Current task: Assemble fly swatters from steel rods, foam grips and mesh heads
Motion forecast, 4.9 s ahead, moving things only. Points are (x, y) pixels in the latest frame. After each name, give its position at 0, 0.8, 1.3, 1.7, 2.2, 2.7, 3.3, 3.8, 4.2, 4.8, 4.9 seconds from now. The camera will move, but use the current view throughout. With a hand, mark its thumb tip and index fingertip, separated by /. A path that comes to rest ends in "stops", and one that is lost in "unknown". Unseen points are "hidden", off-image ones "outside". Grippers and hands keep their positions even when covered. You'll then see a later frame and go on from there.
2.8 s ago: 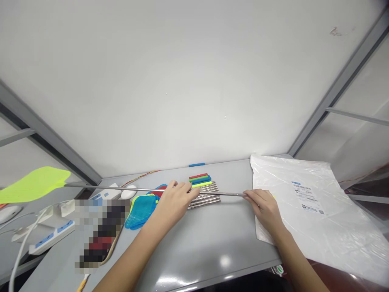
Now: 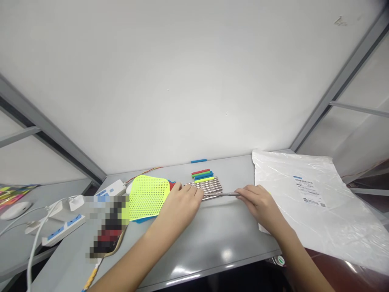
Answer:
neon yellow fly swatter: (174, 195) (212, 205) (239, 182) (234, 178) (232, 175) (234, 178) stops
left hand: (192, 198)/(197, 201) (188, 189)/(185, 187) (193, 187)/(193, 179) (211, 212)/(215, 205) (212, 222)/(215, 217) (195, 246)/(196, 226) (199, 250)/(196, 225) (199, 250)/(195, 223) (197, 249)/(195, 223) (198, 243)/(195, 223) (196, 237)/(197, 219)
right hand: (240, 197)/(235, 194) (230, 203)/(226, 202) (249, 195)/(242, 188) (242, 188)/(236, 187) (231, 190)/(234, 182) (217, 234)/(222, 210) unknown

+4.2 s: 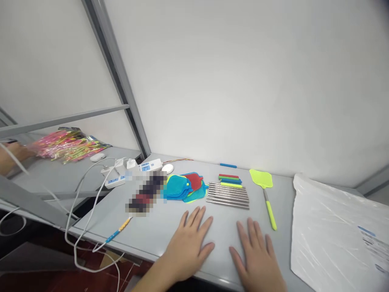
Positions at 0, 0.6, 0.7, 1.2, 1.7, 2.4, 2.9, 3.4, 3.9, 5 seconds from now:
blue foam grip: (228, 165) (228, 165) (228, 165) (229, 164) (232, 164) (232, 216) (238, 224) (238, 224) (246, 230) (251, 233)
left hand: (213, 245)/(215, 219) (211, 242)/(213, 221) (212, 234)/(216, 217) (217, 165)/(220, 163) (225, 165)/(226, 160) (221, 243)/(226, 221) (224, 246)/(221, 222) (241, 224)/(240, 202) (231, 208)/(230, 206) (232, 205)/(229, 205)
right hand: (234, 248)/(239, 224) (235, 248)/(237, 223) (236, 250)/(237, 225) (242, 164)/(241, 164) (241, 163)/(240, 162) (245, 249)/(244, 224) (247, 244)/(252, 223) (244, 235)/(240, 217) (254, 234)/(250, 226) (250, 235)/(252, 235)

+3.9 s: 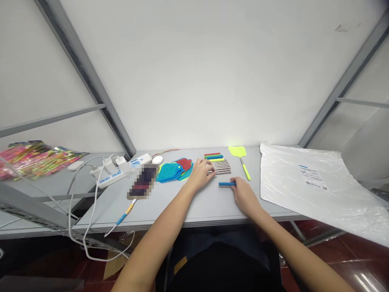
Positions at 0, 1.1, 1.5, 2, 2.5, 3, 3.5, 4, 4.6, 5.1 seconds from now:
blue foam grip: (229, 184) (232, 184) (239, 181) (235, 185) (235, 185) (235, 184) (234, 185) (235, 184) (232, 187) (231, 187)
steel telescopic rod: (217, 174) (218, 173) (217, 175) (213, 178) (213, 179) (214, 180) (220, 182) (216, 181) (221, 185) (222, 186)
left hand: (215, 173)/(215, 172) (217, 171)/(214, 172) (218, 170)/(214, 176) (213, 169)/(207, 176) (211, 171)/(206, 178) (213, 172)/(207, 178) (221, 179)/(216, 182) (216, 180)/(212, 180) (220, 185)/(215, 188) (223, 186)/(218, 189)
right hand: (234, 185)/(231, 182) (231, 185)/(233, 186) (238, 179)/(239, 186) (234, 184)/(237, 191) (234, 184)/(237, 191) (234, 184)/(237, 190) (233, 184)/(237, 191) (234, 184)/(237, 190) (231, 187)/(237, 193) (230, 188)/(235, 193)

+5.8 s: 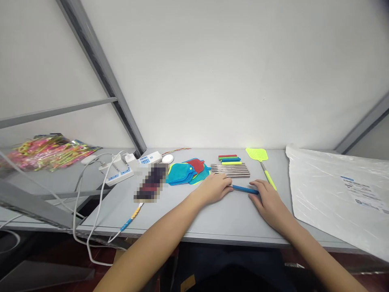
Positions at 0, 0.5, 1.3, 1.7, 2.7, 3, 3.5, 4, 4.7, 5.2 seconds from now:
blue mesh swatter head: (180, 173) (180, 173) (180, 173) (180, 173) (180, 173) (180, 173) (188, 172) (189, 173) (189, 171) (208, 190)
left hand: (234, 189)/(229, 188) (231, 186)/(227, 185) (226, 208)/(223, 190) (227, 208)/(224, 190) unknown
right hand: (251, 194)/(250, 184) (250, 198)/(253, 182) (249, 200)/(252, 182) (248, 203)/(252, 182) stops

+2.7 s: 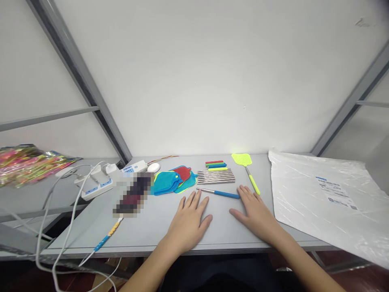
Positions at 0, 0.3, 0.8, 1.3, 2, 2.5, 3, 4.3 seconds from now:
blue foam grip: (227, 195) (227, 195) (227, 195) (227, 195) (227, 195) (227, 195) (227, 196) (257, 194)
steel telescopic rod: (213, 191) (213, 191) (213, 191) (213, 191) (213, 191) (213, 191) (213, 191) (238, 197)
blue mesh swatter head: (165, 182) (165, 182) (175, 180) (175, 182) (176, 179) (193, 199) (190, 222) (193, 188)
right hand: (231, 209)/(237, 188) (231, 209)/(236, 190) (233, 211)/(236, 192) (233, 211)/(236, 192) (233, 210)/(236, 192) (232, 210)/(236, 191) (235, 203)/(233, 199) (267, 189)/(269, 191)

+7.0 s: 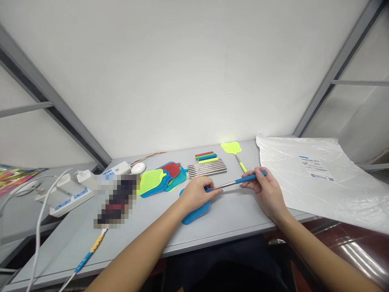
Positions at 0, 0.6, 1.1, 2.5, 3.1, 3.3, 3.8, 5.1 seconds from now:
blue foam grip: (251, 178) (250, 178) (246, 178) (244, 184) (236, 194) (236, 194) (237, 194) (226, 186)
steel telescopic rod: (233, 183) (232, 183) (228, 185) (225, 181) (220, 189) (220, 189) (221, 188) (215, 177)
blue mesh swatter head: (195, 205) (194, 202) (192, 199) (188, 175) (186, 176) (186, 176) (187, 177) (188, 156)
left hand: (222, 190)/(212, 194) (224, 194)/(214, 192) (223, 194)/(211, 192) (191, 164)/(190, 164) (193, 170)/(193, 171) (194, 170)/(193, 170) (194, 170)/(194, 170) (204, 161)/(214, 171)
right hand: (258, 171)/(255, 173) (256, 171)/(254, 174) (252, 172)/(247, 175) (243, 180)/(243, 187) (230, 195)/(226, 197) (230, 194)/(226, 197) (230, 194)/(229, 197) (228, 190)/(224, 192)

